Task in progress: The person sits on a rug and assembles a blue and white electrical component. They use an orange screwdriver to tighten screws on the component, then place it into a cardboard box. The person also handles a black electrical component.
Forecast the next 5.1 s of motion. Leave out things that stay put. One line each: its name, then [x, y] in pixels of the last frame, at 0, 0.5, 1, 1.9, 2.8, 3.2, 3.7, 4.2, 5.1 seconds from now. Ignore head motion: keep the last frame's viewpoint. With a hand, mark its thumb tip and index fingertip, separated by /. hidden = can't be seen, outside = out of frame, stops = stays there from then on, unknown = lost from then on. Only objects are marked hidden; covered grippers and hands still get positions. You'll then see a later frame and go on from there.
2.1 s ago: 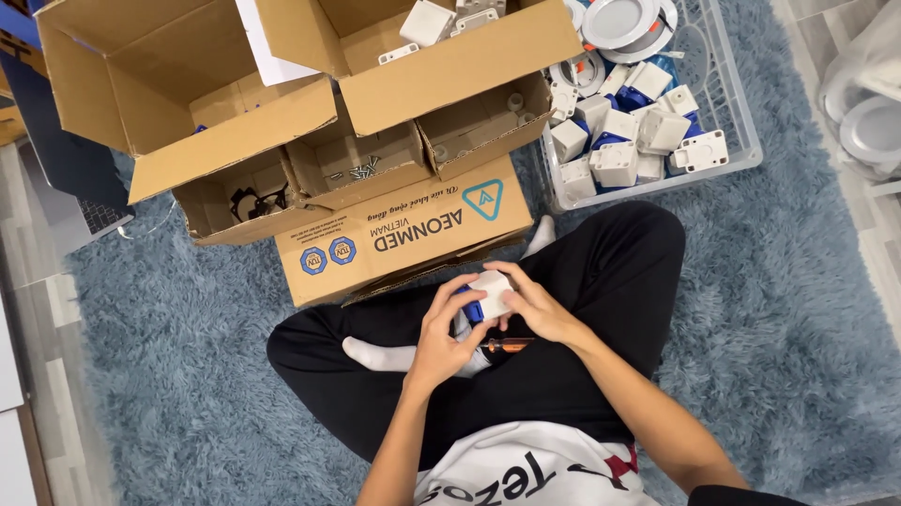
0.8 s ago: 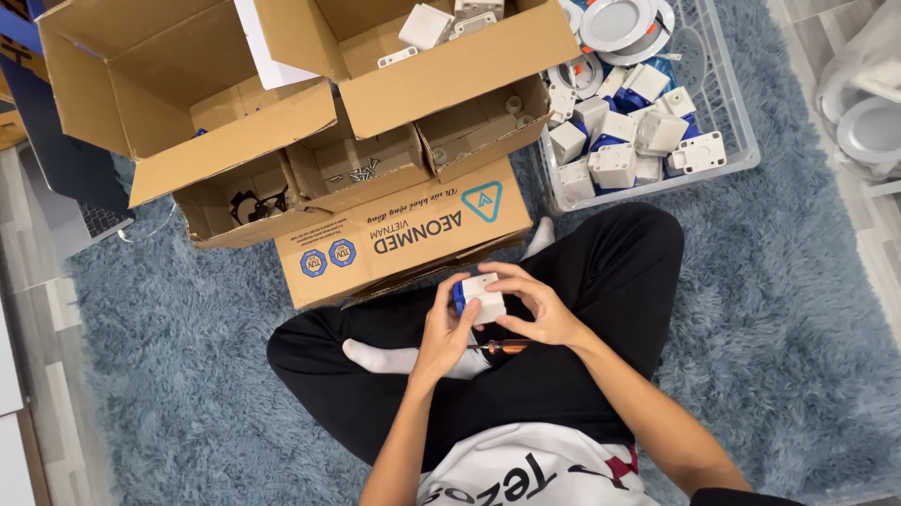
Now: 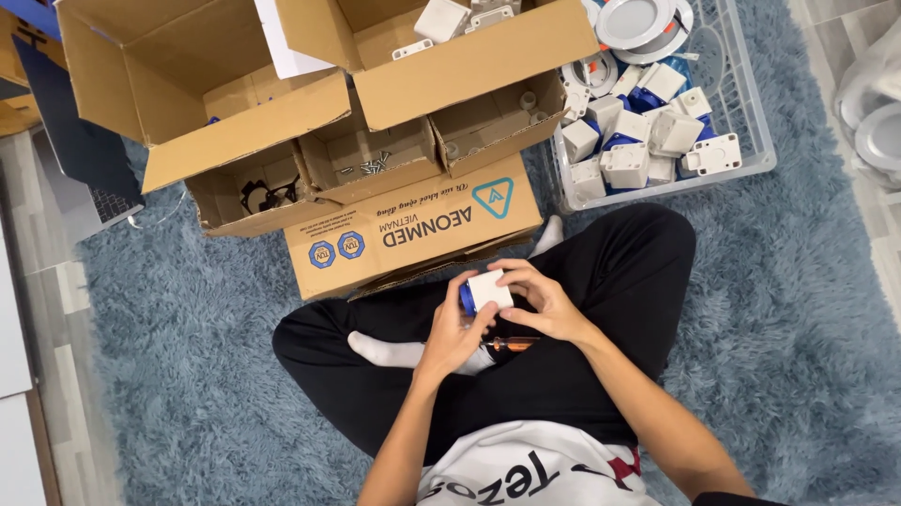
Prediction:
blue and white assembled socket: [486, 292] [496, 297] [489, 292] [489, 294] [658, 74] [606, 74] stops
orange screwdriver: [512, 343] [512, 343] [512, 343] [512, 343] [505, 345] [503, 358] stops
left hand: [494, 307]/[474, 272] [501, 322]/[490, 281] [500, 310]/[478, 271] [498, 318]/[483, 278] [484, 348]/[489, 338] [487, 363]/[490, 357] [221, 90]/[222, 82] [255, 117]/[250, 113] [187, 75]/[119, 3]
right hand: [500, 313]/[495, 285] [503, 290]/[492, 264] [502, 306]/[490, 259] [509, 286]/[494, 260] [650, 90]/[657, 48] [573, 192]/[574, 186] [550, 224]/[549, 217] [542, 222]/[539, 214] [542, 215]/[540, 208]

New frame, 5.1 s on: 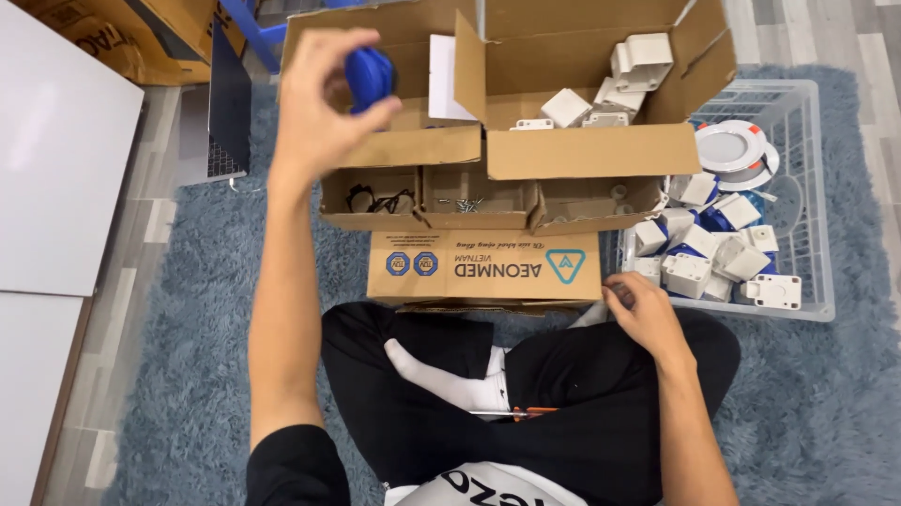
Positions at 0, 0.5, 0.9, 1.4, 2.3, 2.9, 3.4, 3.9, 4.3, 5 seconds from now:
blue socket with black terminal core: [369, 79] [434, 272] [465, 273] [469, 273] [469, 273] [467, 276] [501, 272] stops
black ring gasket: hidden hidden hidden hidden [467, 274] [543, 305] [529, 269] [500, 261] stops
left hand: [395, 98]/[379, 40] [456, 289]/[424, 260] [485, 279]/[454, 292] [410, 234]/[390, 228] [446, 294]/[451, 281] [463, 295]/[460, 247] [502, 292]/[489, 252] [484, 277]/[494, 274] stops
right hand: [607, 292]/[606, 285] [621, 247]/[626, 238] [502, 244]/[498, 240] [525, 295]/[522, 293] [534, 327]/[534, 305] [551, 312]/[549, 302] [539, 278]/[544, 273] [518, 272]/[518, 274] [518, 276]/[517, 277] [514, 272]/[511, 271]

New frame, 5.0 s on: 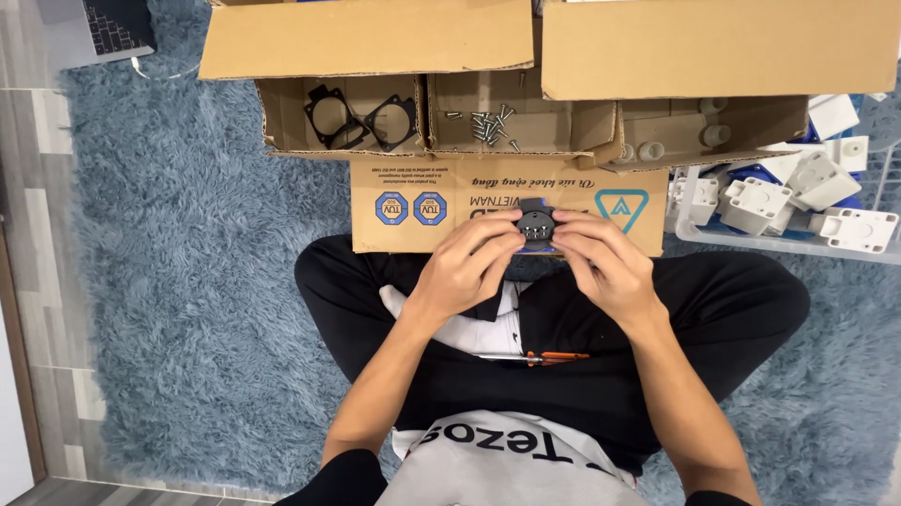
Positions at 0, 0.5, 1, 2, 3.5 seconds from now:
blue socket with black terminal core: [535, 228] [535, 229] [536, 227] [536, 227] [537, 279]
black ring gasket: [535, 222] [535, 224] [536, 223] [536, 225] [541, 287]
left hand: [518, 242]/[526, 239] [533, 251]/[527, 210] [537, 256]/[530, 222] [512, 245]/[522, 248] [540, 313]/[518, 278]
right hand: [553, 234]/[550, 235] [553, 238]/[551, 237] [555, 235]/[554, 235] [554, 245]/[550, 244] [559, 274]/[560, 269]

